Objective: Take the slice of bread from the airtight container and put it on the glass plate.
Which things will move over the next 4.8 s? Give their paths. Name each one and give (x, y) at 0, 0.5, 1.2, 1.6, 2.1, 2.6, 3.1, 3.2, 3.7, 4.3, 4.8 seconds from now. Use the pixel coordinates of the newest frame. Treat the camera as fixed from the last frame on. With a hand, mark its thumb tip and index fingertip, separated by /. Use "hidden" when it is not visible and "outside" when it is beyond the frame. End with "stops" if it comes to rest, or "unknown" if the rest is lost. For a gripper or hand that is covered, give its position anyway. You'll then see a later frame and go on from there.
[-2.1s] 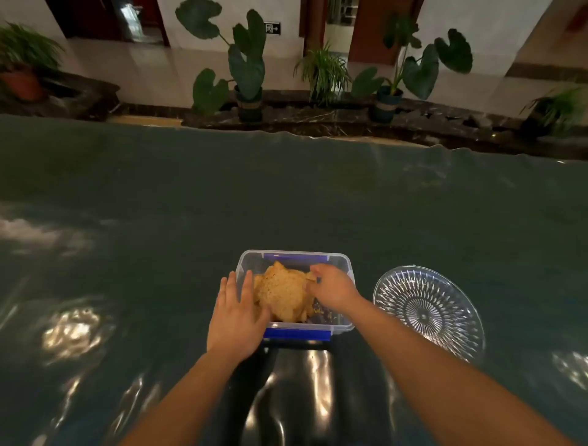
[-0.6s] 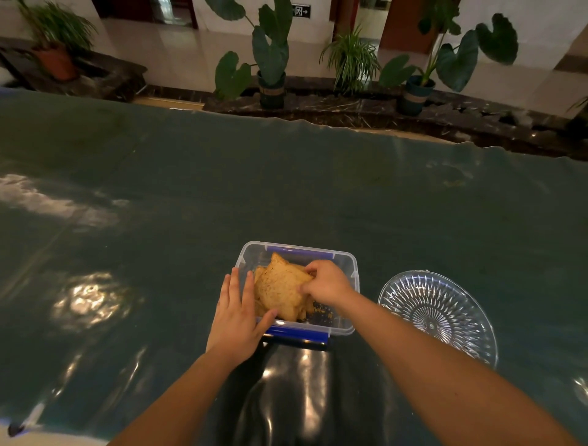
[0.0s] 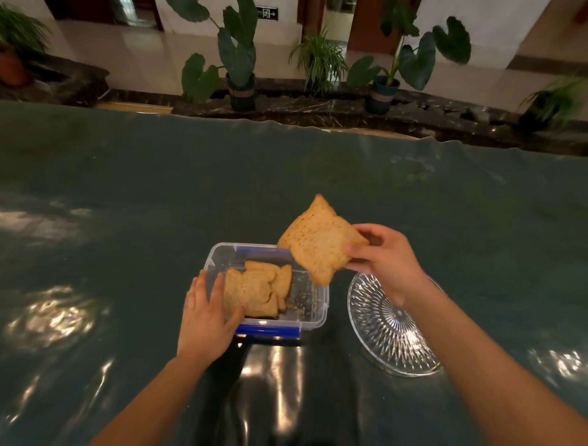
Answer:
slice of brown bread: (321, 240) (407, 278) (411, 284) (410, 285) (417, 286) stops
slice of brown bread: (249, 292) (249, 292) (249, 292) (249, 292) (249, 292) (252, 294) (250, 293) (249, 292) (262, 293) (258, 294) (255, 296)
slice of brown bread: (271, 282) (271, 282) (271, 282) (271, 282) (271, 282) (271, 282) (263, 273) (262, 272) (276, 284) (268, 284) (268, 287)
right hand: (349, 251)/(351, 232) (430, 293)/(428, 279) (440, 286)/(439, 270) (415, 280)/(418, 264) (291, 281)/(286, 280) (259, 290)/(267, 289) (261, 286)/(267, 273) (261, 284)/(265, 274) (284, 272)/(286, 265) (255, 296)/(288, 272) (257, 299)/(282, 277)

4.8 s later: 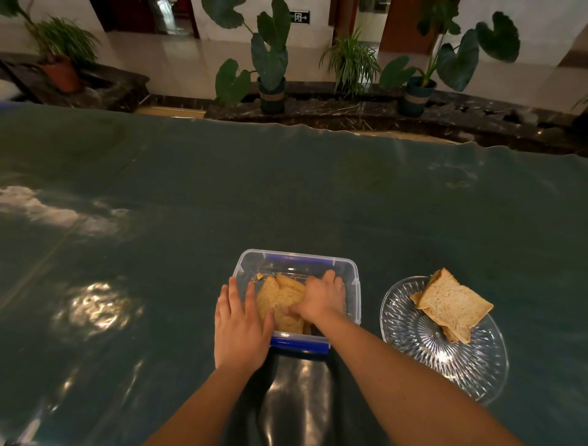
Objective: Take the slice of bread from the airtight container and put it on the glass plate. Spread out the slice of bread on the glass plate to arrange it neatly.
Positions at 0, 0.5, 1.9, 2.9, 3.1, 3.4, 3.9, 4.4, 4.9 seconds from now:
slice of brown bread: (280, 304) (286, 298) (428, 357) (432, 361) (431, 361) (428, 360) (434, 364) stops
slice of brown bread: (293, 296) (301, 290) (449, 369) (450, 374) (450, 374) (457, 376) (469, 381) (489, 383) (489, 383)
left hand: (269, 311)/(248, 286) (269, 312)/(248, 285) (264, 312)/(245, 287) (413, 342)/(394, 328) (411, 344)/(397, 332) (408, 345)/(397, 333) (412, 346)/(412, 341) (422, 337)/(411, 339) (437, 305)/(436, 299)
right hand: (283, 309)/(308, 287) (295, 297)/(311, 282) (457, 366)/(465, 355) (474, 339)/(471, 340) (469, 346)/(469, 356) (475, 365)/(465, 359) (479, 357)/(458, 352) (492, 336)/(478, 331) (485, 313)/(474, 309)

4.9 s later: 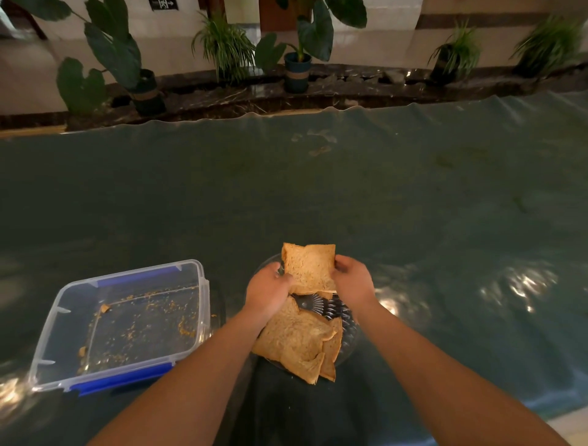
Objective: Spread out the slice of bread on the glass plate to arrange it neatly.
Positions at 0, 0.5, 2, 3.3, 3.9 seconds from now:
slice of brown bread: (309, 269) (305, 269) (257, 287) stops
slice of brown bread: (295, 338) (295, 338) (295, 338) (326, 315) (376, 290)
left hand: (289, 278)/(291, 272) (289, 272)/(284, 270) (235, 298)/(240, 300) (245, 306)/(234, 297) (242, 304)/(228, 293)
right hand: (336, 271)/(329, 269) (331, 268)/(330, 257) (322, 306)/(332, 298) (339, 296)/(345, 289) (379, 279)/(381, 272)

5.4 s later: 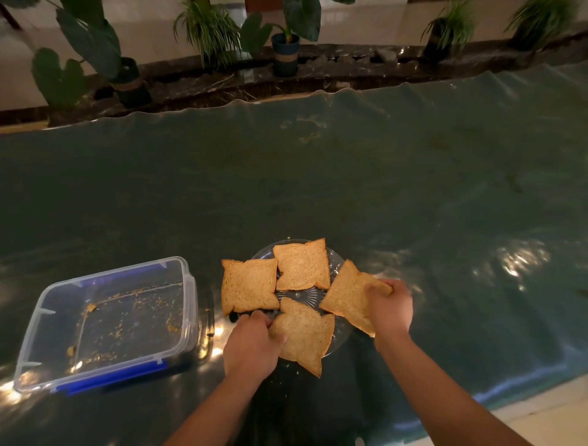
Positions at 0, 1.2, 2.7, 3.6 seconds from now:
slice of brown bread: (250, 285) (245, 279) (243, 292) (244, 296)
left hand: (287, 329)/(273, 323) (252, 292)/(219, 272) (232, 299)/(219, 294) (232, 312)/(229, 305)
right hand: (373, 288)/(376, 282) (358, 286)/(360, 275) (355, 279)/(360, 270) (354, 283)/(356, 280)

